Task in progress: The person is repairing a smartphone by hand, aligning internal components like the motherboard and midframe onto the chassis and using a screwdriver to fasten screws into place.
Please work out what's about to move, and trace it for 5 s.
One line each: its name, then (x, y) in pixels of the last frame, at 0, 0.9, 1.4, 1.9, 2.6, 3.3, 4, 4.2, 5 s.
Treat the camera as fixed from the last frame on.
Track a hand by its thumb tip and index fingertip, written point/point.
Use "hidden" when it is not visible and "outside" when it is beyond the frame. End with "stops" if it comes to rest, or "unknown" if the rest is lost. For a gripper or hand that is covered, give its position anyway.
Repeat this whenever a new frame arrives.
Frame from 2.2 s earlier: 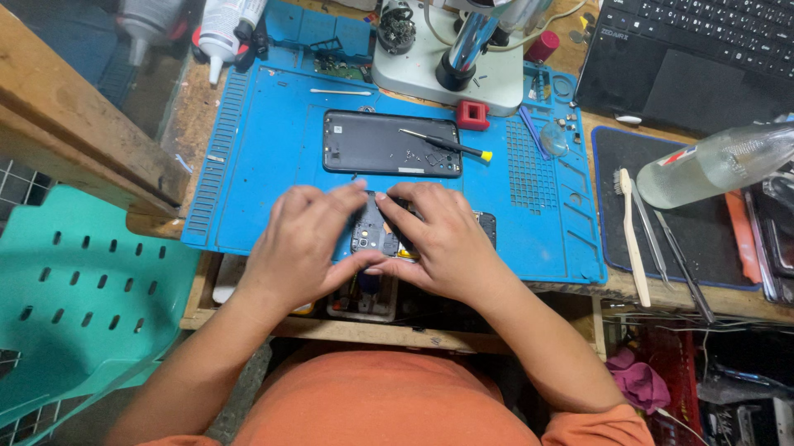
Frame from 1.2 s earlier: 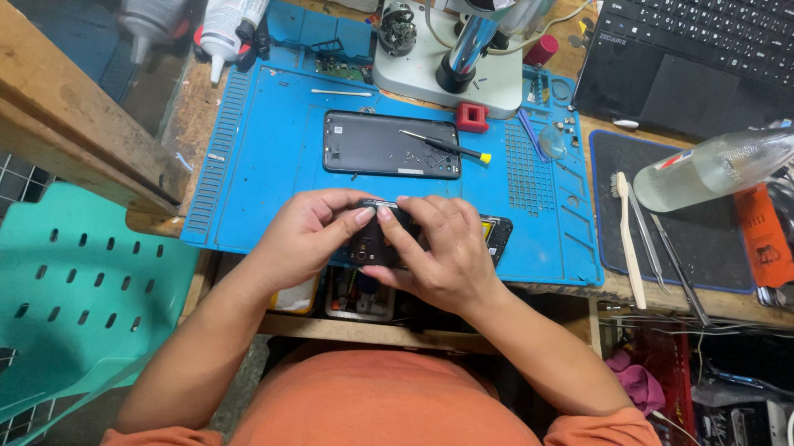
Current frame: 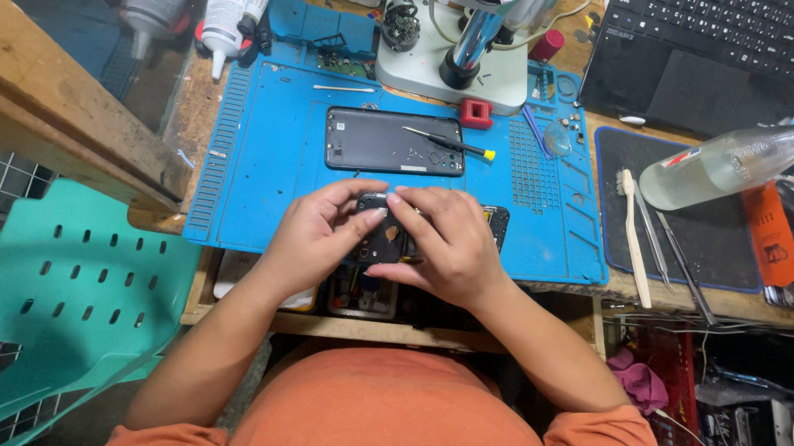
opened smartphone with exposed battery: (428, 233) (431, 233) (480, 219) (465, 226) stops
black screwdriver with yellow cap: (450, 142) (450, 142) (450, 142) (450, 142) (455, 144) (496, 175) (477, 215) (487, 221) (499, 244)
left hand: (378, 216)/(388, 191) (375, 219)/(378, 173) (278, 158)/(268, 106) (407, 252)/(426, 202) (402, 255)/(406, 172) (392, 202)/(387, 165) (412, 222)/(401, 212) (418, 229)/(405, 218) (422, 246)/(410, 229)
right hand: (371, 269)/(393, 197) (411, 275)/(417, 202) (462, 256)/(472, 190) (450, 263)/(455, 200) (479, 171)/(482, 142) (530, 196)/(542, 177) (498, 221)/(511, 200) (508, 236)/(501, 225) (495, 267)/(542, 240)

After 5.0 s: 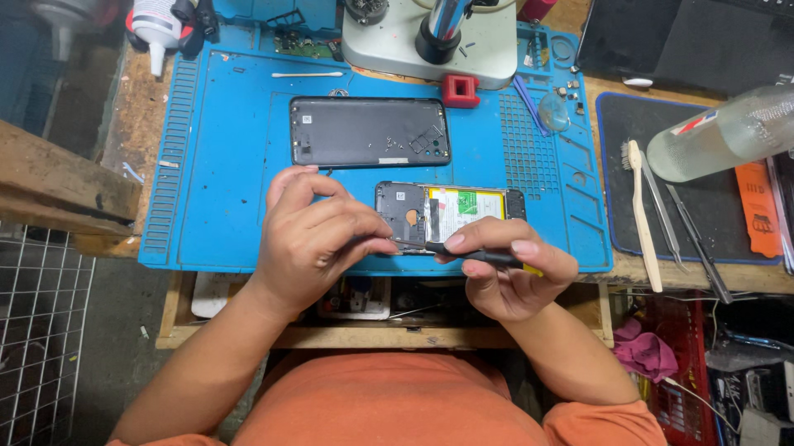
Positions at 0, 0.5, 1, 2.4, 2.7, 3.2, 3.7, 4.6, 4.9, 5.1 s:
black screwdriver with yellow cap: (469, 254) (468, 255) (459, 252) (409, 241) (413, 237) (404, 241) (404, 233) stops
left hand: (396, 249)/(381, 232) (395, 250)/(380, 233) (397, 249)/(382, 232) (383, 245)/(389, 232) (380, 267)/(387, 247) stops
right hand: (474, 269)/(521, 242) (469, 270)/(512, 245) (443, 259)/(534, 239) (445, 243)/(436, 232) (423, 245)/(428, 219) (414, 240)/(403, 220) (413, 267)/(423, 221) (403, 249)/(404, 220) (418, 245)/(403, 224) (411, 249)/(410, 217)

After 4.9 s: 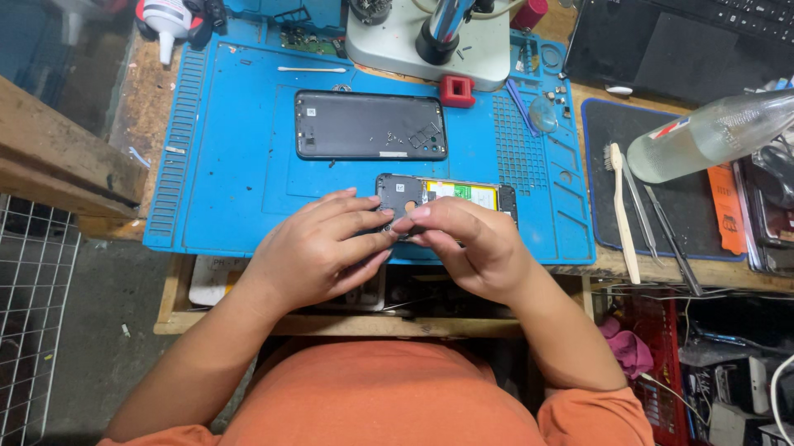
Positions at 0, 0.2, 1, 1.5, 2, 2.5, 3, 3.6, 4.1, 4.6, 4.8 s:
black screwdriver with yellow cap: (411, 225) (413, 220) (433, 90) (427, 92) (411, 102) (441, 123) (424, 159) (425, 199) (423, 207) (431, 204) (442, 199)
left hand: (384, 253)/(390, 231) (384, 255)/(393, 234) (381, 257)/(389, 237) (382, 259)/(390, 238) (381, 258)/(391, 238) (356, 207)/(347, 180) (358, 215)/(353, 203) (366, 222)/(355, 215) (367, 223)/(355, 217) (376, 232)/(355, 205) (368, 226)/(359, 201)
right hand: (424, 234)/(414, 211) (418, 238)/(421, 204) (421, 110)/(443, 34) (413, 110)/(443, 46) (399, 122)/(424, 63) (433, 141)/(466, 79) (418, 169)/(452, 112) (408, 215)/(462, 167) (403, 223)/(456, 181) (412, 220)/(477, 169) (428, 212)/(479, 151)

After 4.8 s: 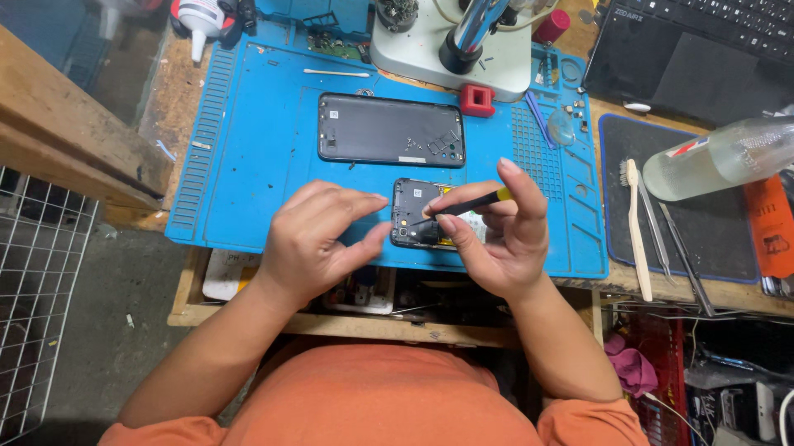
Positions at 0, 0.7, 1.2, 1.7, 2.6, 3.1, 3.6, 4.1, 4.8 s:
black screwdriver with yellow cap: (462, 207) (435, 220) (421, 223) (411, 225) (408, 222) (450, 182) (452, 93) (438, 108) (435, 145)
left hand: (386, 230)/(379, 205) (380, 219)/(384, 207) (377, 220)/(382, 205) (376, 219)/(380, 207) (378, 228)/(386, 210) (380, 239)/(394, 214) (378, 240)/(391, 215) (377, 239)/(390, 215) (376, 217)/(367, 187)
right hand: (445, 218)/(503, 162) (421, 237)/(448, 186) (429, 242)/(430, 211) (400, 239)/(407, 215) (413, 231)/(405, 207) (436, 198)/(482, 137) (434, 115)/(464, 43) (425, 130)/(448, 59) (423, 159)/(457, 92)

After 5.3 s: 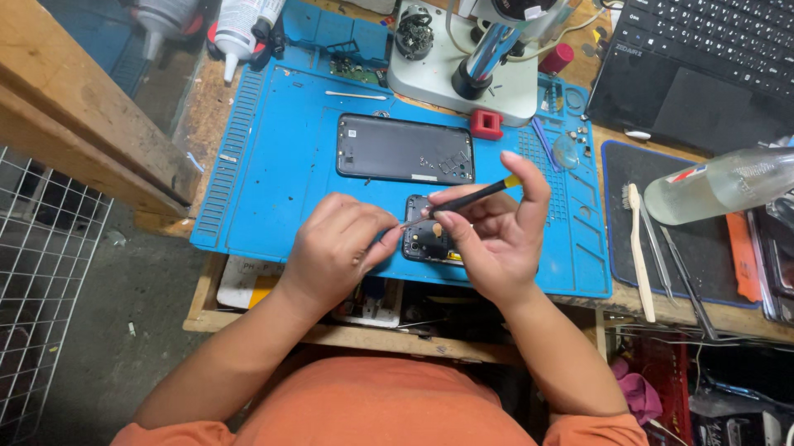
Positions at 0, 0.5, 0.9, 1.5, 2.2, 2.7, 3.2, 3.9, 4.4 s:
black screwdriver with yellow cap: (462, 202) (463, 215) (465, 217) (490, 203) (450, 189) (435, 183) (429, 186) (434, 183) (442, 176)
left hand: (397, 233)/(391, 225) (402, 238)/(388, 232) (402, 237)/(390, 232) (414, 251)/(398, 220) (399, 237)/(405, 223) (401, 237)/(404, 224) stops
right hand: (445, 217)/(504, 155) (442, 230)/(502, 181) (441, 231)/(503, 188) (462, 216)/(534, 173) (444, 200)/(471, 150) (421, 205)/(436, 146) (425, 204)/(428, 158) (426, 209)/(434, 161) (423, 195)/(428, 145)

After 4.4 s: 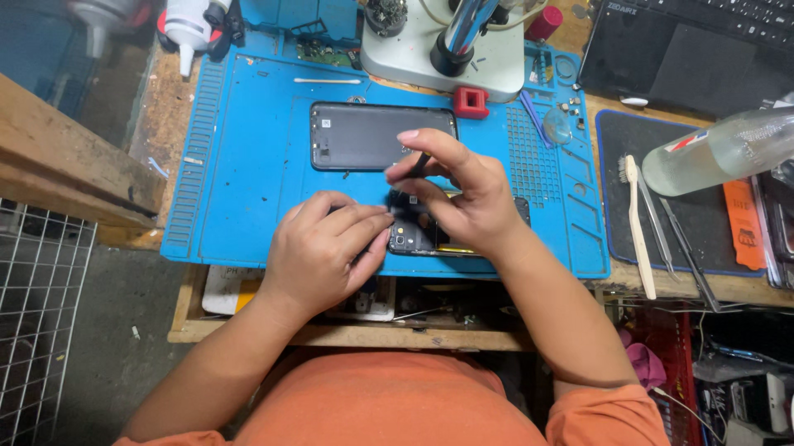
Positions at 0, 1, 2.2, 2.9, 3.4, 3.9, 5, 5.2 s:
black screwdriver with yellow cap: (417, 167) (436, 80) (433, 105) (506, 69) (499, 169) (477, 181) (465, 203) (450, 216)
right hand: (399, 189)/(399, 135) (426, 105)/(447, 22) (428, 123)/(441, 48) (484, 91)/(554, 11) (488, 178)/(540, 112) (467, 190)/(501, 126) (451, 217)/(484, 171) (432, 238)/(459, 198)

